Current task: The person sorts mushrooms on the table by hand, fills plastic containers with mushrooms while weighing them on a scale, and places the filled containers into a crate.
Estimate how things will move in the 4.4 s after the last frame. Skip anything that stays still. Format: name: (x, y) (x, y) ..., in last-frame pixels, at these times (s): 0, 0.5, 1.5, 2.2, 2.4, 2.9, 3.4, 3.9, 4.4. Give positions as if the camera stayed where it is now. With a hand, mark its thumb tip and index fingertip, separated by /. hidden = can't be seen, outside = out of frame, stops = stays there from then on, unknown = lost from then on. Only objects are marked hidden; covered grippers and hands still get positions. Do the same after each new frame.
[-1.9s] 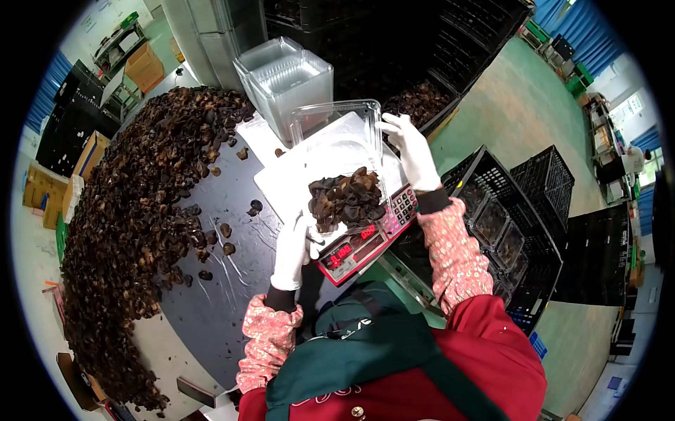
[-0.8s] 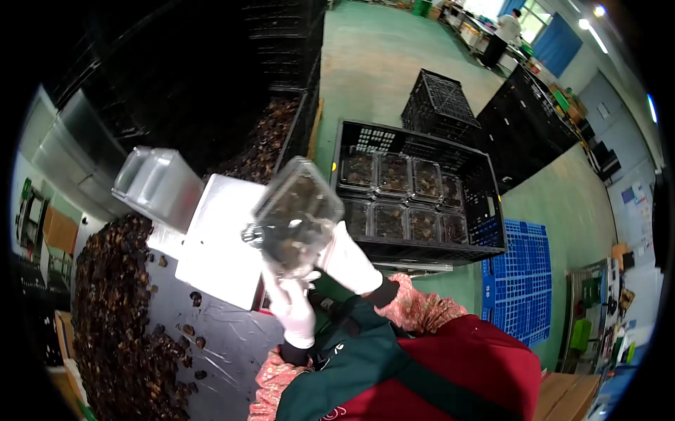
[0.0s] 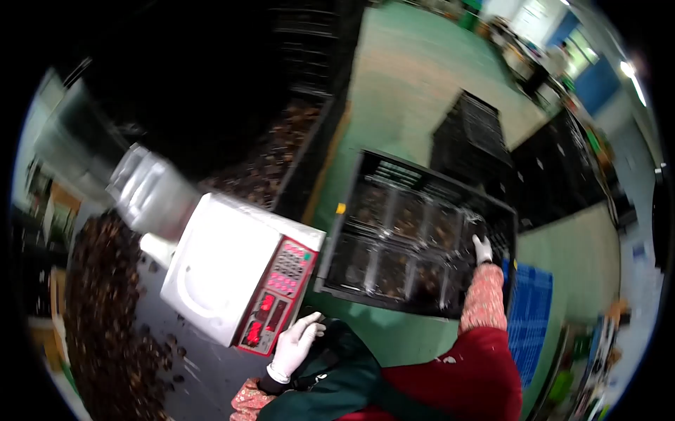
clear plastic clamshell container: hidden hidden (147, 180) (230, 243) (211, 267) stops
left hand: (313, 327)/(317, 314) (284, 329)/(287, 312) (217, 398)/(219, 387) outside/(191, 418) outside (136, 404)/(132, 407) (121, 369)/(117, 365) (182, 399)/(168, 388) (189, 411)/(180, 403)
right hand: (471, 231)/(478, 229) (315, 162)/(309, 158) (135, 201)/(138, 199) (241, 294)/(230, 293) (198, 323)/(174, 317) (127, 339)/(121, 325) (114, 359)/(117, 354) (153, 343)/(147, 343) (178, 378)/(155, 365)

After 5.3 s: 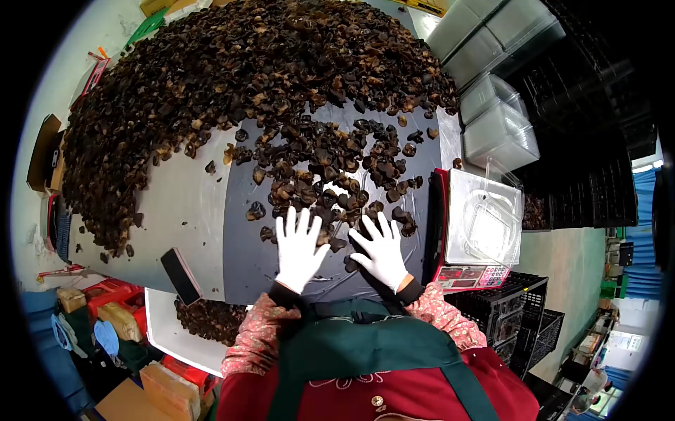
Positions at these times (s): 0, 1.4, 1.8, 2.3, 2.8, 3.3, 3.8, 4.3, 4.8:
left hand: (327, 245)/(317, 218) (278, 201)/(269, 188) (249, 293)/(254, 285) (242, 275)/(244, 267) (318, 252)/(319, 233) (231, 155)/(227, 147) (209, 171)/(216, 171) (271, 170)/(274, 163) (309, 178)/(308, 151)
right hand: (353, 256)/(353, 232) (344, 218)/(339, 217) (317, 260)/(310, 249) (391, 235)/(393, 224) (356, 243)/(351, 233) unknown

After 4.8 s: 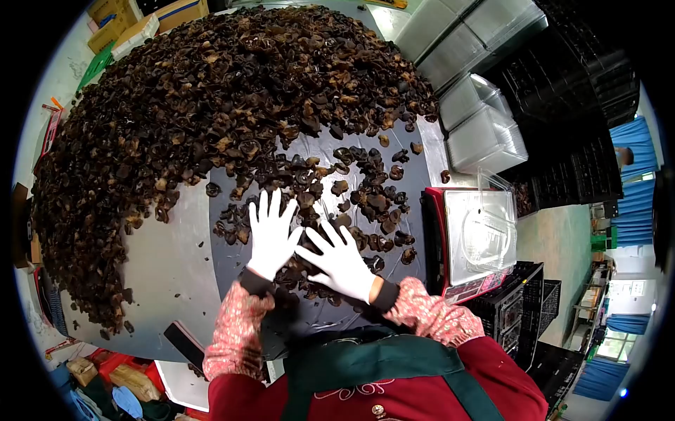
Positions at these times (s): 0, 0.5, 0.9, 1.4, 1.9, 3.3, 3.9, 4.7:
handful of dark mushrooms: hidden hidden hidden (312, 270) (303, 246) (494, 244) stops
left hand: (298, 229)/(292, 200) (301, 282)/(296, 265) (300, 297)/(294, 285) (297, 285)/(291, 241) (305, 255)/(296, 227) (468, 246)/(474, 239) (290, 302)/(269, 289) (314, 290)/(312, 285)
right hand: (312, 278)/(299, 248) (363, 215)/(363, 209) (355, 277)/(352, 260) (325, 282)/(325, 233) (305, 255)/(298, 230) (511, 255)/(518, 241) (394, 286)/(400, 260) (397, 249)/(393, 245)

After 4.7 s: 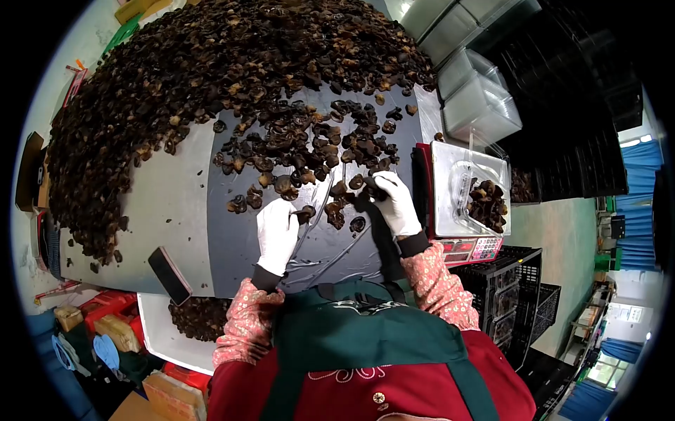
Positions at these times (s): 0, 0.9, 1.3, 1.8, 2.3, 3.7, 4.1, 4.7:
left hand: (294, 217)/(293, 211) (308, 208)/(303, 204) (270, 235)/(275, 232) (260, 234)/(266, 230) (314, 220)/(311, 213) (431, 203)/(431, 196) (461, 210)/(453, 191) (465, 213)/(462, 208)
right hand: (378, 181)/(375, 178) (481, 206)/(499, 184) (360, 217)/(359, 210) (341, 204)/(344, 195) (338, 222)/(341, 217) (536, 194)/(532, 191) (511, 160)/(509, 159) (500, 234)/(489, 242)

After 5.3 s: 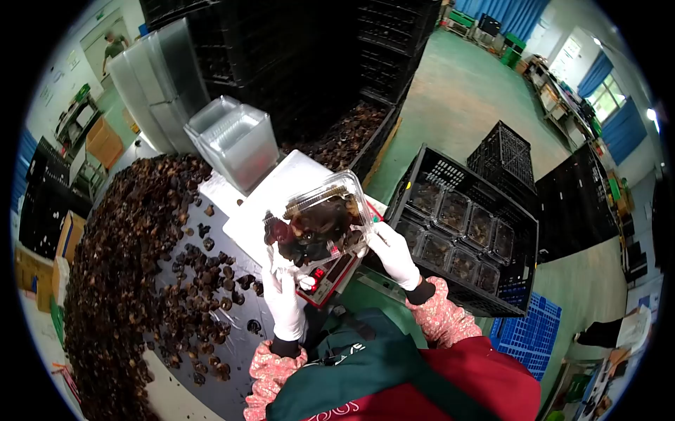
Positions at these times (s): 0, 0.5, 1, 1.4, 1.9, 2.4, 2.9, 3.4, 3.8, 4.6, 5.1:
clear plastic clamshell container: (319, 223) (413, 221) (412, 239) hidden hidden hidden hidden hidden hidden hidden hidden
clear plastic clamshell container: hidden hidden hidden hidden (232, 126) (228, 89) (284, 211) stops
left hand: (287, 270)/(268, 247) (397, 280)/(396, 252) (353, 284)/(355, 271) (242, 373)/(240, 365) (259, 391)/(245, 394) (225, 405)/(218, 396) (191, 379)/(179, 379) (197, 378)/(194, 379) (207, 383)/(204, 383) (206, 359)/(200, 359) (210, 355)/(202, 349)
right hand: (366, 236)/(362, 238) (436, 229)/(426, 226) (422, 232)/(420, 237) (353, 163)/(354, 171) (239, 138)/(240, 137) (238, 97)/(237, 97) (307, 249)/(294, 243) (210, 364)/(197, 357) (220, 363)/(206, 359) (196, 321)/(182, 308) (182, 318)/(177, 313)

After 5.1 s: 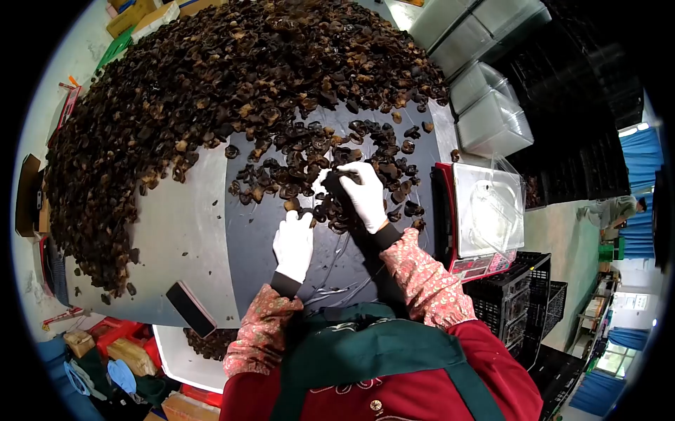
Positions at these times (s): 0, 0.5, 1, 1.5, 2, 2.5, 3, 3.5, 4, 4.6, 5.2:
small handful of dark mushrooms: (339, 181) (523, 212) (501, 227) stops
left hand: (310, 230)/(308, 218) (305, 241)/(304, 228) (339, 211)/(330, 203) (304, 227)/(302, 226) (313, 230)/(303, 219) (272, 282)/(263, 278) (274, 294)/(265, 285) (303, 247)/(293, 215) (327, 244)/(314, 220) (362, 237)/(358, 214) (352, 221)/(348, 216)
right hand: (343, 178)/(343, 168) (519, 215)/(521, 205) (480, 217)/(482, 205) (373, 216)/(390, 187) (356, 212)/(362, 186) (319, 238)/(311, 203) (358, 216)/(358, 212) (406, 220)/(410, 205) (366, 245)/(372, 215) (379, 215)/(384, 213) (521, 212)/(521, 209)

